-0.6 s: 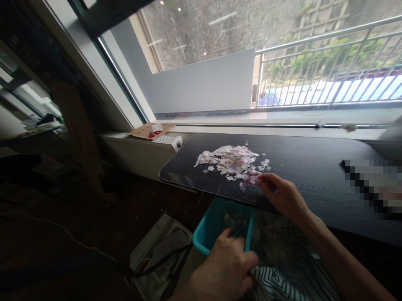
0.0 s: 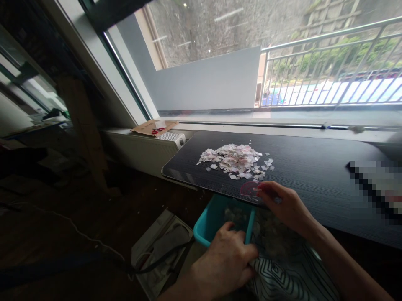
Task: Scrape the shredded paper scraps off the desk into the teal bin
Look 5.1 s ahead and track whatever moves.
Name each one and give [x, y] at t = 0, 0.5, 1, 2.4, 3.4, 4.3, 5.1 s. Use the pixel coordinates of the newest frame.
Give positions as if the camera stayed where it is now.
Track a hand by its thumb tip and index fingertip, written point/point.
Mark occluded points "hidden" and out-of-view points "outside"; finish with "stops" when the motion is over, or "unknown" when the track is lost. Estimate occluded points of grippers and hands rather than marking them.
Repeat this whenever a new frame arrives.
teal plastic bin: [224, 223] [217, 221] [210, 220] [209, 218] [214, 220] [218, 221] [225, 222]
translucent pink scraper: [250, 190] [267, 175] [274, 174] [271, 187] [284, 202] [272, 173] [253, 190]
left hand: [252, 272]/[248, 263] [242, 264]/[241, 260] [232, 255]/[235, 255] [230, 252]/[235, 251] [236, 256]/[242, 254] [242, 260]/[245, 260] [254, 269]/[250, 262]
right hand: [259, 194]/[256, 191] [276, 181]/[273, 174] [282, 177]/[279, 174] [280, 189]/[279, 189] [294, 203]/[294, 205] [281, 176]/[276, 175] [263, 193]/[261, 193]

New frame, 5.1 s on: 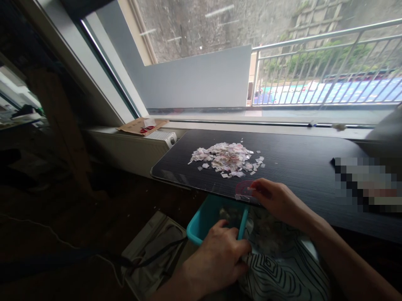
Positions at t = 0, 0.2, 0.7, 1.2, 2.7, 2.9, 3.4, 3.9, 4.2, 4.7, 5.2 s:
teal plastic bin: [218, 222] [218, 221] [211, 220] [201, 219] stops
translucent pink scraper: [245, 188] [247, 186] [243, 169] [248, 171] [261, 170] [257, 176] [259, 171] [263, 175] [265, 171] [263, 179] [250, 176]
left hand: [246, 267]/[243, 260] [247, 266]/[244, 259] [237, 261]/[236, 257] [221, 252]/[226, 250] stops
right hand: [255, 190]/[252, 190] [255, 192]/[253, 191] [252, 174]/[249, 173] [257, 174]/[254, 175] [270, 175]/[267, 175] [265, 178]/[264, 181] [270, 176]/[266, 175] [271, 178]/[269, 179] [275, 175]/[271, 174] [273, 183]/[271, 184] [258, 180]/[257, 181]

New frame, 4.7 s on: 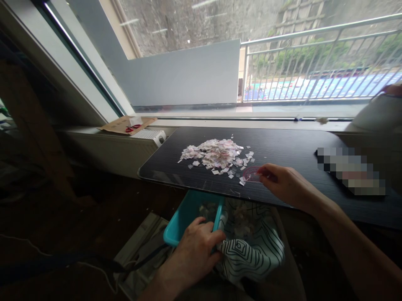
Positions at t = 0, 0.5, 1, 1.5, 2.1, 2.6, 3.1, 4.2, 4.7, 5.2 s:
teal plastic bin: [194, 217] [193, 219] [196, 218] [195, 217] [197, 218] [198, 218] [205, 217] [214, 219] stops
translucent pink scraper: [252, 174] [240, 172] [259, 182] [262, 180] [259, 180] [260, 194] [250, 178] [237, 172] [232, 186] [231, 180]
left hand: [216, 250]/[223, 246] [215, 250]/[221, 247] [219, 251]/[225, 248] [218, 252]/[224, 249] [218, 250]/[226, 247] [221, 250]/[228, 247] [231, 254]/[231, 250] [241, 260]/[237, 252] stops
right hand: [261, 178]/[260, 179] [248, 176]/[246, 177] [267, 184]/[267, 186] [273, 187]/[270, 185] [269, 185]/[265, 183] [271, 198]/[268, 198] [260, 181]/[256, 181] [245, 174]/[242, 176] [242, 191]/[238, 191] [241, 184]/[236, 185]

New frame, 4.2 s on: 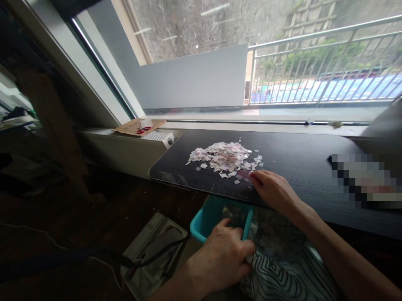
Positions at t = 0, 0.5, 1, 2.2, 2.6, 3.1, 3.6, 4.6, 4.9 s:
translucent pink scraper: [245, 175] [241, 189] [240, 182] [259, 182] [258, 177] [247, 195] [240, 193] [240, 189] [238, 192]
right hand: [254, 177]/[250, 178] [251, 194]/[247, 194] [249, 187]/[245, 188] [267, 189]/[264, 190] [264, 184]/[261, 185] [260, 199]/[257, 202] [250, 195]/[247, 198] [250, 192]/[250, 196] [247, 196]/[247, 199]

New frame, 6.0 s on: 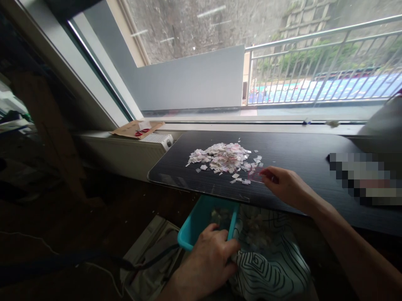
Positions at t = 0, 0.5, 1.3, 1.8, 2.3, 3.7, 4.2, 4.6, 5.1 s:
translucent pink scraper: [255, 175] [261, 175] [252, 172] [257, 170] [242, 175] [229, 168] [228, 166] [231, 169] [226, 171]
right hand: [265, 178]/[262, 177] [270, 180]/[265, 178] [259, 178]/[256, 179] [263, 174]/[262, 177] [249, 178]/[247, 179] [236, 172]/[234, 174] [234, 171]/[233, 173] [236, 171]/[237, 175] [233, 172]/[232, 175]

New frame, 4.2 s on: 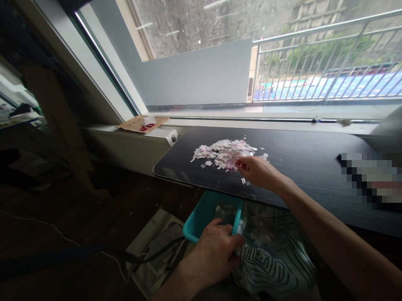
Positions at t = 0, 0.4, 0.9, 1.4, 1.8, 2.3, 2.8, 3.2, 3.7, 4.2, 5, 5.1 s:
teal plastic bin: [214, 217] [213, 219] [213, 218] [213, 217] [214, 217] [214, 218] [213, 218] [214, 217] [218, 216] stops
translucent pink scraper: [232, 163] [235, 166] [231, 168] [234, 166] [235, 168] [235, 167] [239, 175] [242, 170] [254, 176] [247, 178] [255, 166] [253, 166]
left hand: [237, 257]/[241, 250] [237, 257]/[241, 252] [238, 258]/[241, 251] [238, 257]/[241, 250] [238, 257]/[242, 251] [238, 257]/[242, 251] [238, 258]/[241, 251] [239, 258]/[242, 250] [245, 254]/[243, 249] [251, 258]/[247, 253] [248, 256]/[246, 251] [246, 256]/[245, 251]
right hand: [239, 167]/[238, 170] [241, 168]/[242, 173] [238, 169]/[236, 172] [242, 169]/[241, 172] [243, 172]/[244, 177] [242, 171]/[242, 175] [247, 177]/[249, 182] [247, 172]/[252, 177] [263, 180]/[262, 182] [258, 182]/[254, 183] [265, 170]/[262, 170] [262, 171]/[259, 171]

